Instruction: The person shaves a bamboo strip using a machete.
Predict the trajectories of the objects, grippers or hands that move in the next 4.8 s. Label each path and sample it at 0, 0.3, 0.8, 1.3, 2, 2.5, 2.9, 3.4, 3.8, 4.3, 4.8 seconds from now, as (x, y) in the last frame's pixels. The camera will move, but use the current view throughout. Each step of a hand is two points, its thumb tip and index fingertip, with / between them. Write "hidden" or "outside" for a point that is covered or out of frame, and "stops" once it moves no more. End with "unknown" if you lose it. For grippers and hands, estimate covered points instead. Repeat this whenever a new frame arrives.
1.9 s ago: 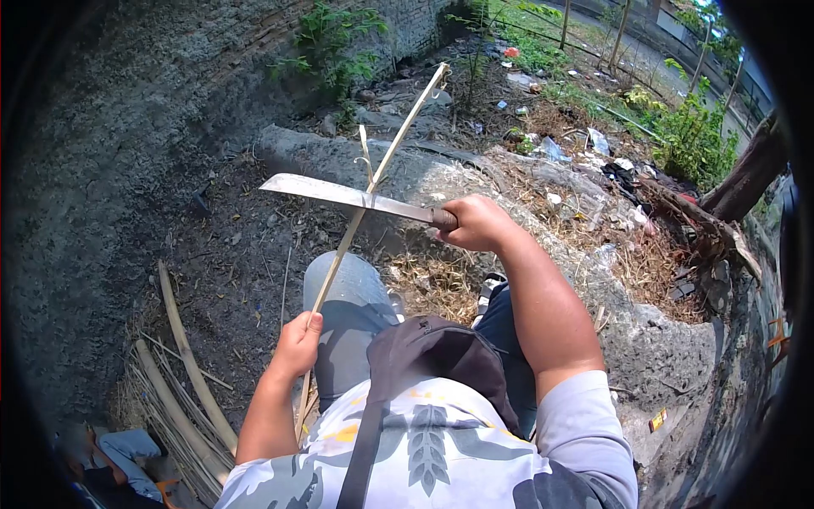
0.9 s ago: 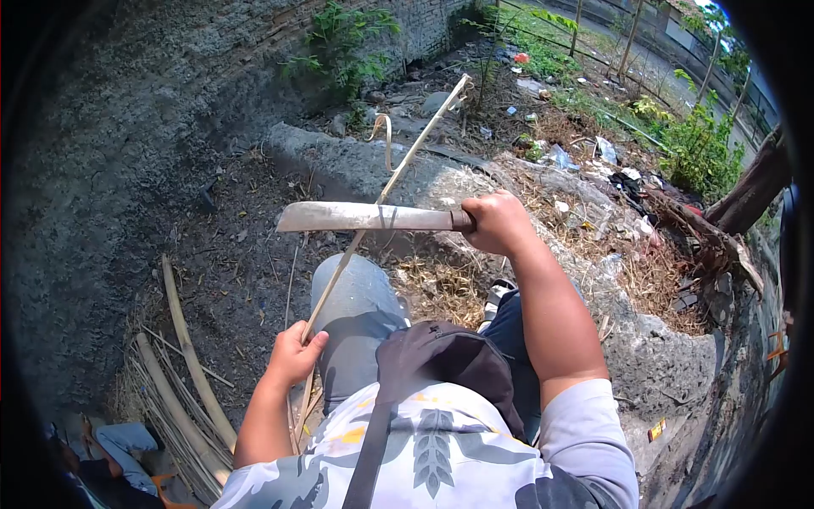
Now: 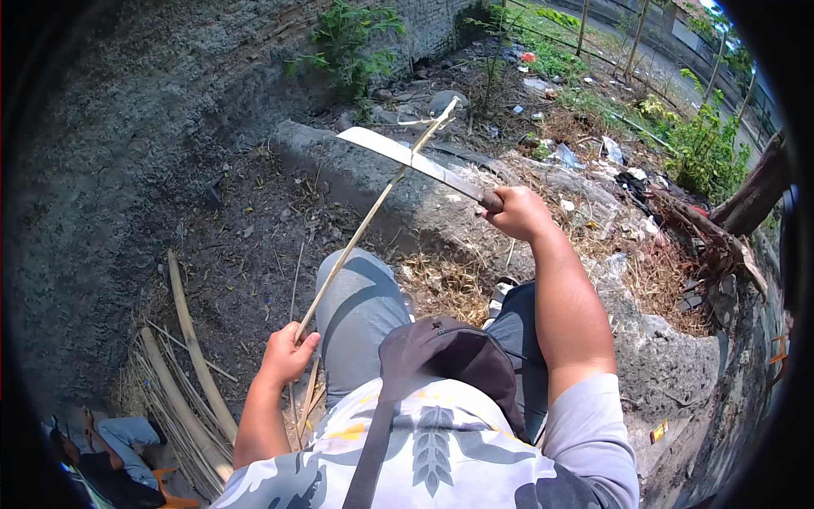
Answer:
machete: (424, 164) (373, 223) (443, 146) (375, 236) (360, 259) (364, 220) (398, 184) (384, 204) (371, 207) (407, 158) (416, 158)
pale bamboo strip: (365, 223) (372, 216) (380, 214) (380, 212) (377, 210) (388, 203) (385, 222) (381, 215) (364, 217) stops
left hand: (319, 338)/(302, 347) (332, 334)/(315, 341) (318, 323)/(300, 333) (318, 326)/(303, 335) (336, 319)/(319, 330) (349, 324)/(337, 332) (340, 339)/(325, 344) (348, 338)/(333, 343) (336, 333)/(322, 339) (322, 345)/(305, 349) (304, 337)/(294, 351)
right hand: (485, 213)/(492, 207) (462, 244)/(466, 234) (496, 205)/(506, 197) (465, 238)/(469, 229) (451, 254)/(448, 240) (457, 241)/(455, 228) (481, 223)/(479, 213) (476, 222)/(470, 213) (456, 239)/(455, 227) (471, 212)/(479, 204) (491, 210)/(490, 201)

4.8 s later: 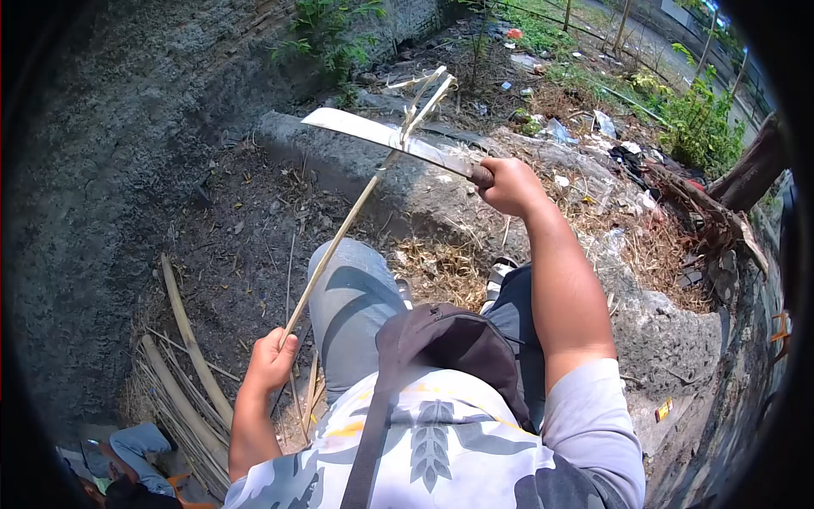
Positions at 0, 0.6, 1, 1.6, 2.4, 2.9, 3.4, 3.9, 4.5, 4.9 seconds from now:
machete: (401, 140) (367, 200) (531, 117) (506, 86) (480, 82) (496, 77) (452, 70) (359, 191) (363, 171) (363, 204)
pale bamboo strip: (355, 210) (365, 214) (314, 202) (390, 243) (377, 279) (374, 236) (344, 208) (369, 187) (379, 191) (396, 210)
left hand: (297, 336)/(288, 350) (302, 332)/(294, 349) (285, 336)/(283, 354) (319, 346)/(308, 357) (324, 350)/(311, 344) (314, 342)/(312, 340) (299, 324)/(296, 320) (311, 305)/(301, 308) (331, 313)/(325, 314) (332, 324)/(326, 324)
right hand: (483, 191)/(482, 181) (462, 200)/(462, 190) (508, 162)/(514, 168) (486, 149)/(494, 158) (470, 159)/(478, 162) (478, 154)/(486, 157) (471, 162)/(484, 161) (458, 195)/(459, 183) (461, 197)/(462, 186) (459, 205)/(461, 195)

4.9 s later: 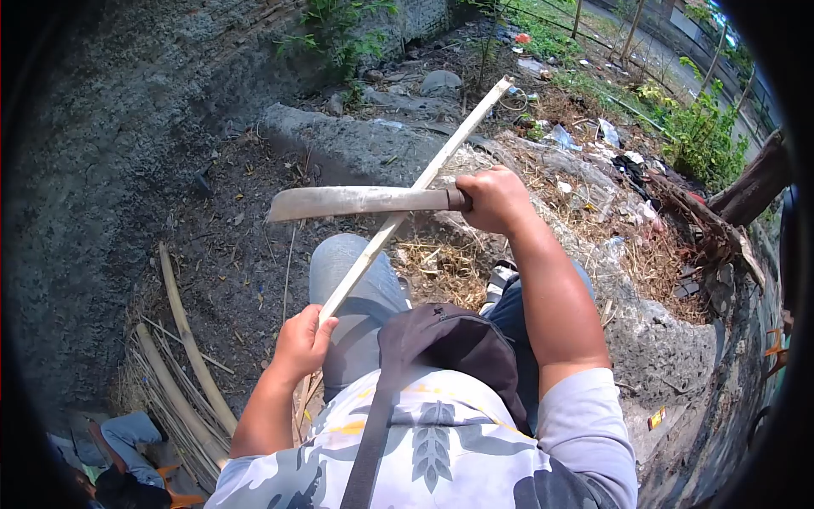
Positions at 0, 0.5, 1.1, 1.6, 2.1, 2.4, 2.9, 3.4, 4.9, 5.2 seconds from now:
machete: (370, 200) (359, 215) (359, 221) (414, 125) (406, 128) (393, 142) (355, 212) (405, 132) (340, 229) (364, 198)
pale bamboo strip: (403, 207) (393, 202) (375, 200) (350, 195) (367, 207) (382, 200) (394, 199) (393, 202) (387, 180) (379, 182)
left hand: (334, 319)/(328, 320) (333, 315)/(327, 319) (321, 315)/(317, 321) (303, 326)/(300, 331) (311, 328)/(307, 334) (325, 316)/(320, 324) (339, 301)/(333, 309) (338, 311)/(334, 318) (350, 283)/(341, 295) (339, 279)/(332, 290)
right hand: (466, 206)/(469, 195) (457, 218)/(458, 209) (456, 222)/(459, 212) (476, 187)/(487, 182) (470, 188)/(475, 180) (452, 207)/(470, 197) (439, 235)/(451, 215) (459, 190)/(472, 185) (435, 234)/(434, 222) (455, 218)/(456, 208)

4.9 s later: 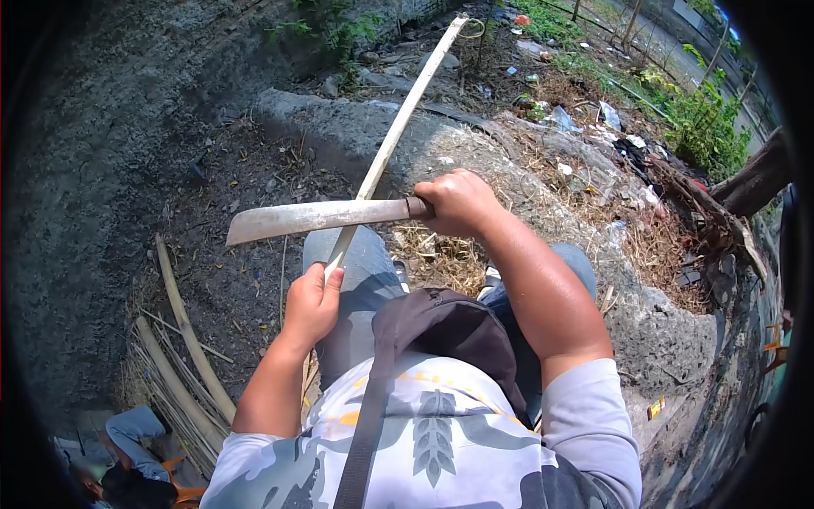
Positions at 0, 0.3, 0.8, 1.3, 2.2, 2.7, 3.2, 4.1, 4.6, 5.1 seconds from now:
machete: (331, 214) (356, 180) (336, 222) (335, 218) (364, 153) (353, 176) (339, 222) (361, 202) (358, 197) (341, 229)
pale bamboo strip: (379, 162) (370, 164) (382, 161) (396, 168) (386, 172) (382, 166) (387, 160) (380, 149) stops
left hand: (342, 270)/(333, 282) (330, 266)/(324, 277) (335, 272)/(328, 279) (342, 283)/(334, 288) (330, 293)/(324, 295) (330, 293)/(324, 294) (332, 290)/(324, 291) (331, 278)/(327, 279) (328, 282)/(322, 284) (334, 283)/(329, 285)
right hand: (430, 217)/(429, 204) (452, 200)/(452, 189) (430, 211)/(432, 199) (438, 218)/(432, 206) (454, 187)/(457, 177) (453, 190)/(453, 179) (439, 210)/(439, 199) (463, 193)/(463, 182) (465, 204)/(461, 187) (439, 217)/(441, 204)

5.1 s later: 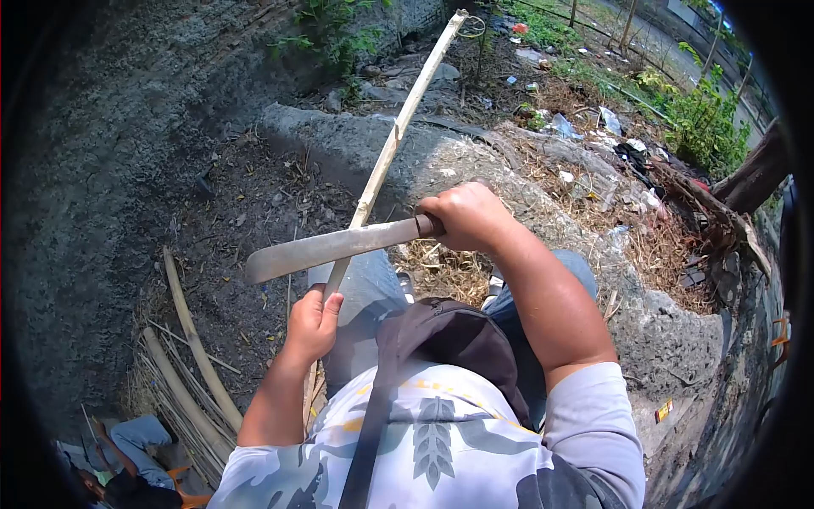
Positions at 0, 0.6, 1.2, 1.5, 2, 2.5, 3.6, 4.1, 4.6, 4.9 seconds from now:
machete: (345, 242) (347, 232) (348, 227) (397, 144) (368, 185) (420, 90) (404, 147) (404, 129) (413, 119) (370, 181)
pale bamboo strip: (382, 167) (387, 177) (390, 185) (378, 193) (383, 183) (382, 181) (374, 209) (378, 201) (384, 206) (386, 204)
left hand: (339, 293)/(334, 295) (341, 298)/(337, 299) (343, 306)/(340, 309) (329, 315)/(326, 320) (321, 315)/(318, 321) (322, 318)/(320, 322) (310, 332)/(304, 340) (314, 331)/(309, 334) (306, 336)/(298, 345) (318, 332)/(311, 339)
right hand: (440, 228)/(441, 215) (440, 230)/(442, 215) (447, 228)/(442, 214) (465, 194)/(473, 185) (461, 197)/(464, 186) (470, 172)/(483, 166) (476, 191)/(487, 179) (478, 179)/(490, 168) (485, 177)/(501, 170) (453, 206)/(473, 190)

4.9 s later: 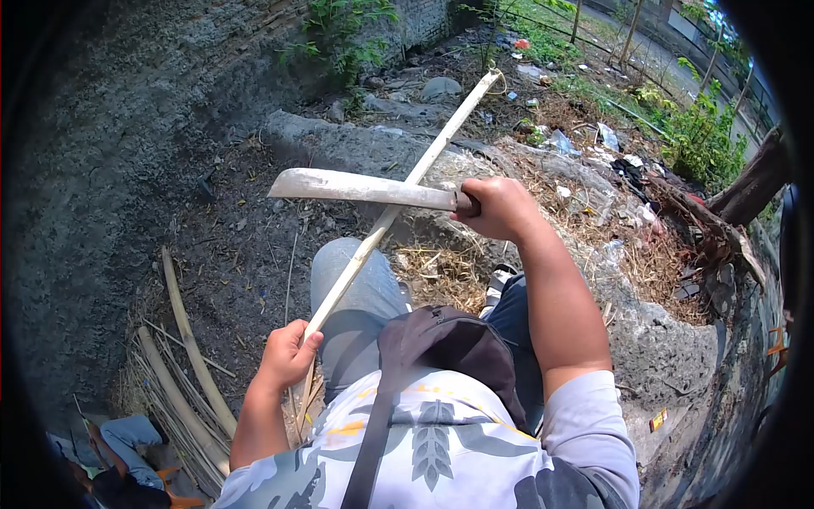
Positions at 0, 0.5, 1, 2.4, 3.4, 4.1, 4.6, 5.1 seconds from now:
machete: (376, 190) (433, 132) (461, 116) (543, 116) (518, 89) (407, 147) (376, 180) (398, 160)
pale bamboo strip: (390, 213) (392, 225) (383, 238) (401, 242) (392, 240) (398, 205) (391, 204) (389, 204)
left hand: (321, 335)/(313, 341) (321, 340)/(313, 349) (309, 357)/(306, 364) (308, 371)/(294, 375) (323, 333)/(315, 337) (334, 313)/(325, 319) (335, 315)/(333, 328) (328, 316)/(327, 331)
right hand: (455, 216)/(474, 201) (482, 195)/(493, 187) (496, 187)/(502, 180) (533, 170)/(538, 174) (512, 164)/(525, 171) (469, 203)/(482, 195) (449, 218)/(461, 207) (468, 207)/(473, 197)

